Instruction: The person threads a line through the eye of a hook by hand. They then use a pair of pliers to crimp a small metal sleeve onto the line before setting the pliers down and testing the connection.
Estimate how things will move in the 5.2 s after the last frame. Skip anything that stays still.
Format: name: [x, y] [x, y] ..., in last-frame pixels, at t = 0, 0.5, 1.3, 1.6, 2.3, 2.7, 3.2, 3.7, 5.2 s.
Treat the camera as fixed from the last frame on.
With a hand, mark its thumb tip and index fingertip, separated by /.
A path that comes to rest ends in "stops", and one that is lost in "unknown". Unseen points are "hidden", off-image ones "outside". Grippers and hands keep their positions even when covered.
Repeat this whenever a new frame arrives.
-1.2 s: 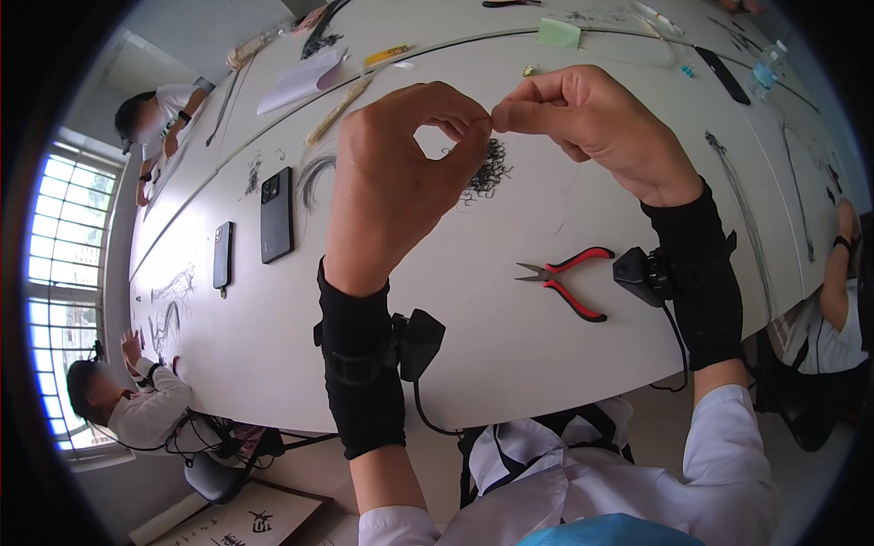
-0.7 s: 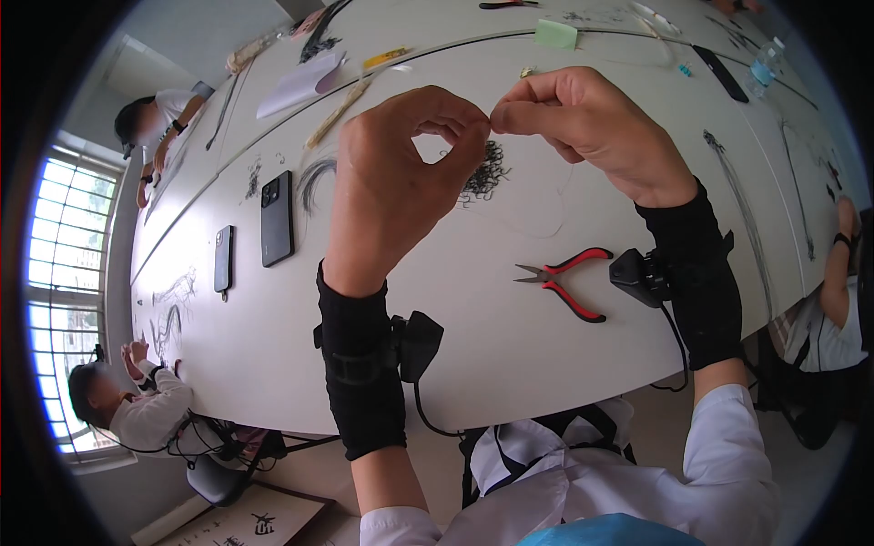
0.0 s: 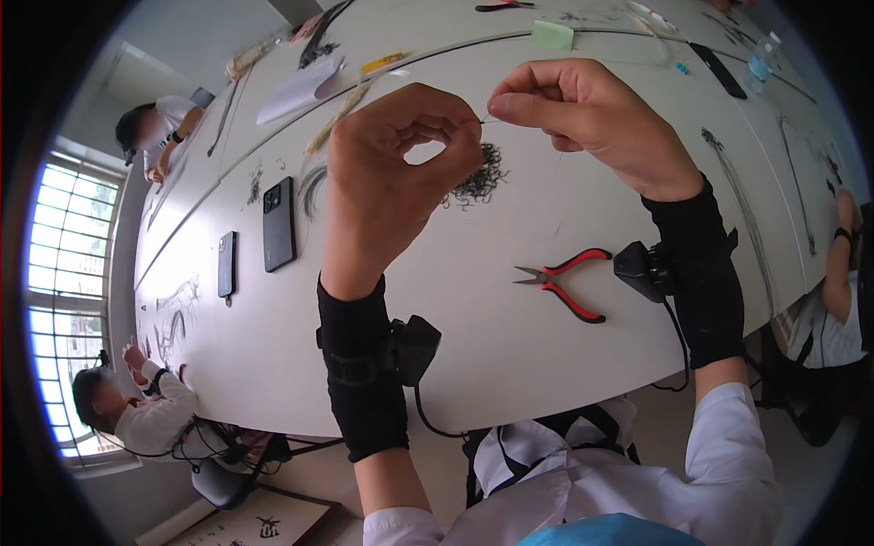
small black fishing hook: [482, 123] [479, 119] [473, 101] [464, 76] [490, 93] [503, 102] [475, 81] [477, 92] [482, 90]
thin clear fishing line: [553, 175] [547, 181] [545, 166] [474, 76] [533, 128] [564, 160] [536, 166] [481, 93] [487, 106]
left hand: [471, 140]/[471, 126] [468, 136]/[467, 119] [465, 121]/[457, 102] [458, 97]/[446, 83] [478, 107]/[470, 102] [482, 114]/[479, 97] [463, 98]/[458, 85] [459, 104]/[456, 96] [465, 104]/[461, 97]
right hand: [498, 113]/[495, 120] [490, 112]/[494, 107] [489, 95]/[484, 100] [486, 86]/[485, 90] [497, 93]/[493, 84] [510, 84]/[497, 93] [487, 97]/[481, 101] [500, 100]/[499, 87] [505, 114]/[508, 108]

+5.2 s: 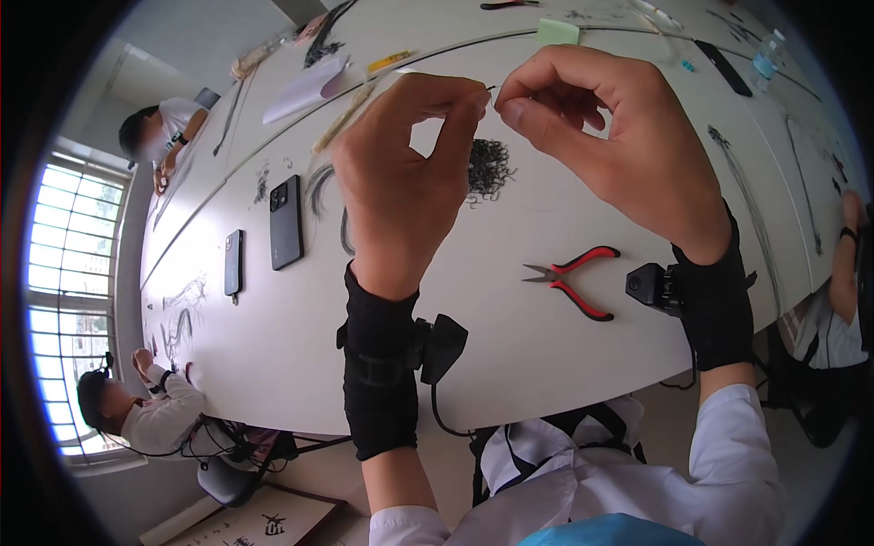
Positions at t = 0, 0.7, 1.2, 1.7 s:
small black fishing hook: [490, 89] [486, 78] [530, 102] hidden
thin clear fishing line: [496, 105] [492, 98] [527, 95] [538, 197]
left hand: [474, 103]/[470, 96] [476, 96]/[466, 87] [505, 113]/[500, 105] [488, 106]/[481, 99]
right hand: [514, 113]/[517, 107] [507, 110]/[509, 108] [519, 74]/[514, 78] [518, 96]/[515, 93]

